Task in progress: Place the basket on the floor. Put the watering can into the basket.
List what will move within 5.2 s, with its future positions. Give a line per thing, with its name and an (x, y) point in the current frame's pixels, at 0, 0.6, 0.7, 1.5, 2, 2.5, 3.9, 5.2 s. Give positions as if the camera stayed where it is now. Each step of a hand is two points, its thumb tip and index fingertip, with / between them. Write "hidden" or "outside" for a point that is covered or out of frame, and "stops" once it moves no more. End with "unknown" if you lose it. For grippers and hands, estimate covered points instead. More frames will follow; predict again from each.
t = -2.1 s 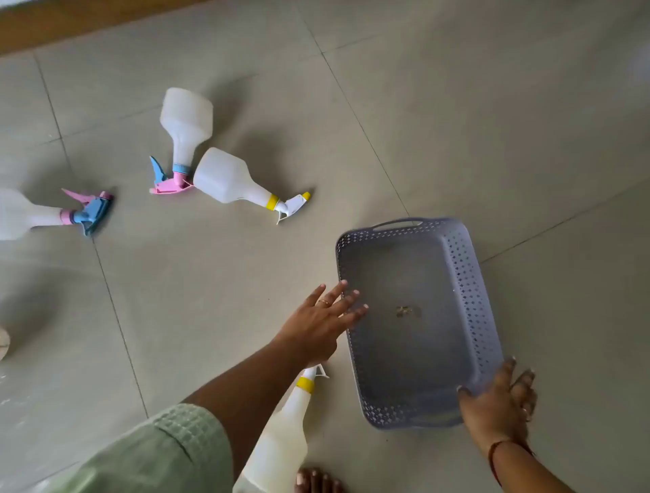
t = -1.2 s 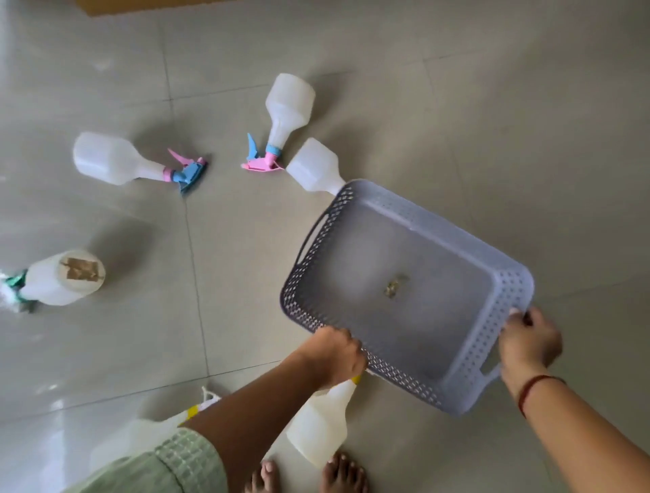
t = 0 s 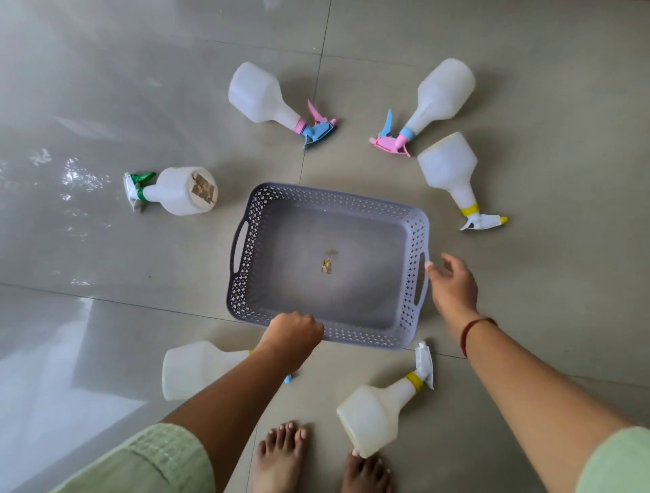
spray bottle with white nozzle and yellow collar: (380, 409) (388, 418) (392, 430) (391, 314) (365, 307) (393, 294) (381, 307) (381, 307)
spray bottle with yellow trigger and blue nozzle: (206, 368) (206, 368) (206, 368) (206, 368) (206, 368) (206, 368) (220, 356) (288, 300)
left hand: (303, 337)/(309, 329) (374, 417)/(370, 386) (377, 427)/(369, 392) (397, 364)/(363, 265) (373, 332)/(368, 280) (344, 372)/(328, 313) (206, 387)/(207, 339) (239, 388)/(215, 334)
right hand: (427, 264)/(438, 260) (392, 380)/(400, 384) (397, 391)/(404, 389) (381, 285)/(422, 253) (383, 298)/(400, 279) (407, 294)/(424, 297) (229, 370)/(220, 344) (324, 279)/(301, 276)

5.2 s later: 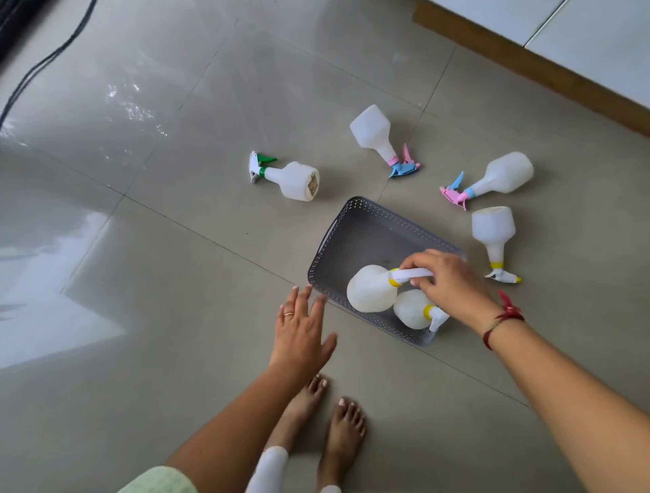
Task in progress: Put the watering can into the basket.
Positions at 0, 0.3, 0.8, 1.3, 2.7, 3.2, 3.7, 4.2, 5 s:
spray bottle with green trigger: (290, 179) (290, 179) (290, 179) (290, 179) (311, 170) (368, 218) (356, 239) (344, 260) (357, 268)
left hand: (336, 329)/(323, 291) (328, 341)/(322, 310) (352, 326)/(347, 292) (298, 279)/(286, 244) (302, 144)/(296, 149) (375, 221)/(368, 205) (335, 267)/(338, 233) (305, 300)/(311, 270) (370, 242)/(394, 217)
right hand: (415, 281)/(401, 274) (414, 293)/(397, 291) (407, 298)/(388, 293) (372, 264)/(363, 243) (313, 195)/(328, 150) (399, 143)/(386, 166) (364, 233)/(375, 225) (347, 255)/(364, 231) (482, 239)/(500, 237)

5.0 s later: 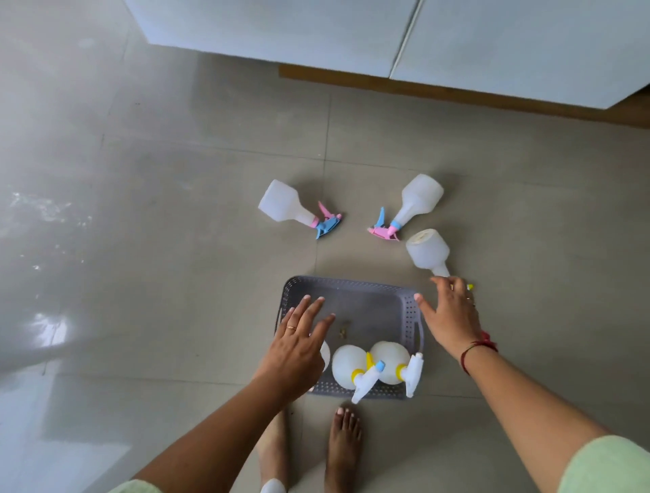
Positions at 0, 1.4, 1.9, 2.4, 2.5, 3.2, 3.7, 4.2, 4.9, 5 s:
spray bottle with yellow nozzle and collar: (432, 254) (428, 249) (413, 259) (442, 280) (427, 294) (396, 316) stops
spray bottle with pink head and blue trigger: (416, 200) (416, 200) (416, 200) (416, 200) (416, 200) (416, 200) (416, 200) (416, 199) (396, 214) (393, 220)
left hand: (314, 356)/(328, 315) (368, 289)/(376, 264) (381, 292)/(388, 263) (376, 321)/(376, 284) (385, 324)/(384, 289) (354, 357)/(353, 329) (333, 325)/(333, 295) (337, 255)/(337, 232) (322, 281)/(319, 258) (321, 286)/(316, 262)
right hand: (419, 297)/(434, 285) (459, 278)/(469, 288) (448, 278)/(453, 282) (493, 281)/(502, 286) (470, 293)/(480, 300) (403, 321)/(414, 312) (427, 257)/(456, 257) (382, 239)/(378, 217) (392, 225)/(392, 216) (402, 225)/(405, 211)

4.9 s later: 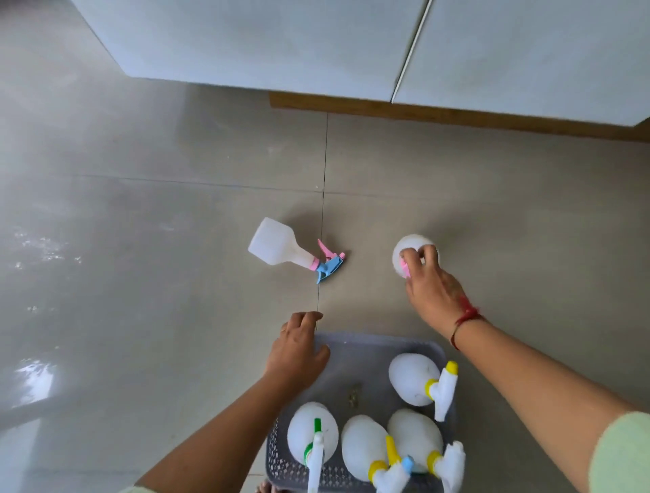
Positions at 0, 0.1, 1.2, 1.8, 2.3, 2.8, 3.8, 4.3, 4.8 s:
spray bottle with pink head and blue trigger: (412, 255) (410, 264) (352, 376) (361, 383) stops
spray bottle with blue head and pink trigger: (283, 247) (283, 247) (283, 247) (283, 247) (283, 247) (281, 247) (304, 329) (300, 387) (304, 390)
left hand: (327, 342)/(321, 312) (325, 352)/(318, 319) (297, 437)/(294, 397) (342, 432)/(336, 393) (310, 397)/(302, 359) (289, 326)/(284, 294) (286, 353)/(286, 328) (294, 442)/(295, 406) (314, 472)/(299, 432)
right hand: (409, 271)/(409, 258) (424, 273)/(426, 255) (367, 384)/(376, 377) (373, 391)/(382, 391) (343, 329)/(370, 306) (312, 291)/(321, 245) (356, 324)/(362, 324) (309, 373)/(308, 370) (324, 377)/(303, 365)

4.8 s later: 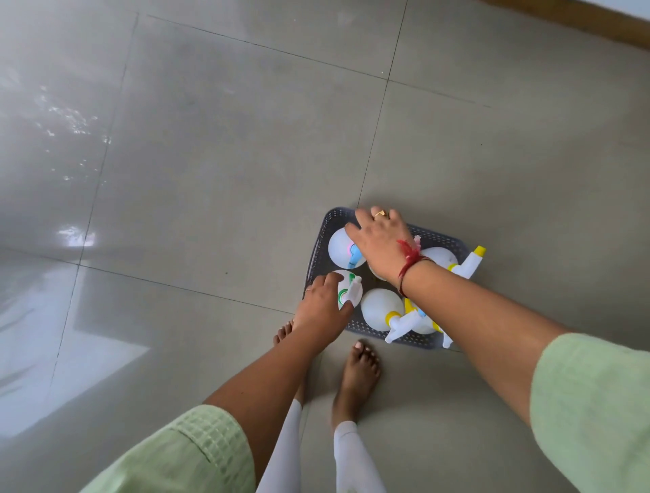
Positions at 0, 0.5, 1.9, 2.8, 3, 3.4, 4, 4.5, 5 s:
spray bottle with white nozzle and yellow collar: (426, 321) (426, 321) (426, 321) (426, 321) (426, 321) (432, 315) (430, 321) (443, 328) (436, 327)
spray bottle with green trigger: (346, 290) (341, 287) (332, 295) stops
spray bottle with yellow nozzle and collar: (441, 264) (441, 264) (441, 264) (441, 264) (447, 271) (445, 272) (440, 273) (443, 279) (443, 280)
spray bottle with pink head and blue trigger: (382, 269) (382, 269) (390, 260) (399, 264) stops
left hand: (349, 303)/(339, 278) (353, 299)/(339, 280) (417, 327)/(395, 302) (402, 326)/(379, 313) (416, 329)/(391, 300) (471, 347)/(446, 306) (445, 337)/(443, 309) (443, 350)/(436, 324) (403, 328)/(391, 298)
right hand: (372, 234)/(354, 224) (350, 230)/(367, 253) (405, 249)/(421, 275) (427, 248)/(439, 281) (477, 248)/(479, 288) (464, 255)/(473, 289) (464, 272)/(467, 279) (462, 268)/(475, 302) (447, 326)/(450, 347)

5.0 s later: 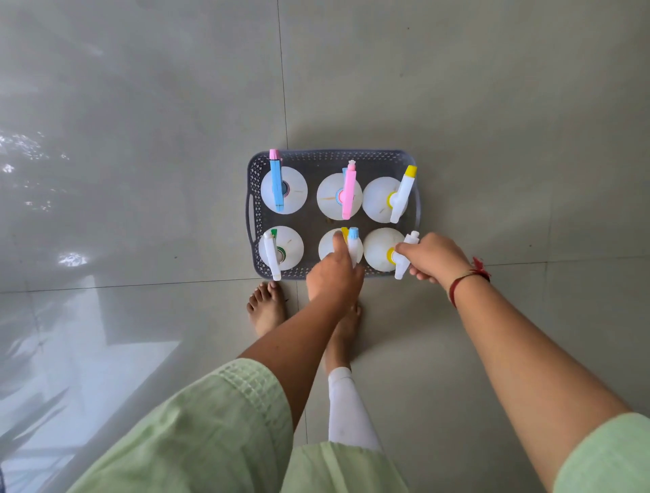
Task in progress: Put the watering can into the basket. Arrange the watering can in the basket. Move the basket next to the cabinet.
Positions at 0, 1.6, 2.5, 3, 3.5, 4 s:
gray perforated plastic basket: (333, 218) (333, 218) (336, 219) (332, 219) (329, 210) (311, 98)
spray bottle with white nozzle and yellow collar: (387, 251) (379, 245) (383, 248) (382, 251) (400, 258) (422, 184)
spray bottle with yellow trigger and blue nozzle: (341, 247) (329, 250) (334, 252) (329, 255) (326, 258) (291, 172)
spray bottle with green trigger: (280, 249) (280, 249) (280, 248) (271, 250) (236, 243) (124, 97)
spray bottle with yellow nozzle and collar: (386, 200) (386, 200) (389, 201) (391, 200) (421, 185) (476, 67)
spray bottle with pink head and blue trigger: (340, 196) (340, 196) (342, 199) (339, 196) (348, 176) (351, 53)
spray bottle with blue head and pink trigger: (282, 189) (282, 189) (283, 191) (275, 185) (256, 149) outside
left hand: (354, 262)/(336, 234) (248, 212)/(213, 186) unknown
right hand: (398, 247)/(405, 267) (425, 203)/(450, 190) (403, 215)/(402, 216) (410, 218)/(406, 219) (444, 217)/(438, 212) (480, 142)/(476, 144)

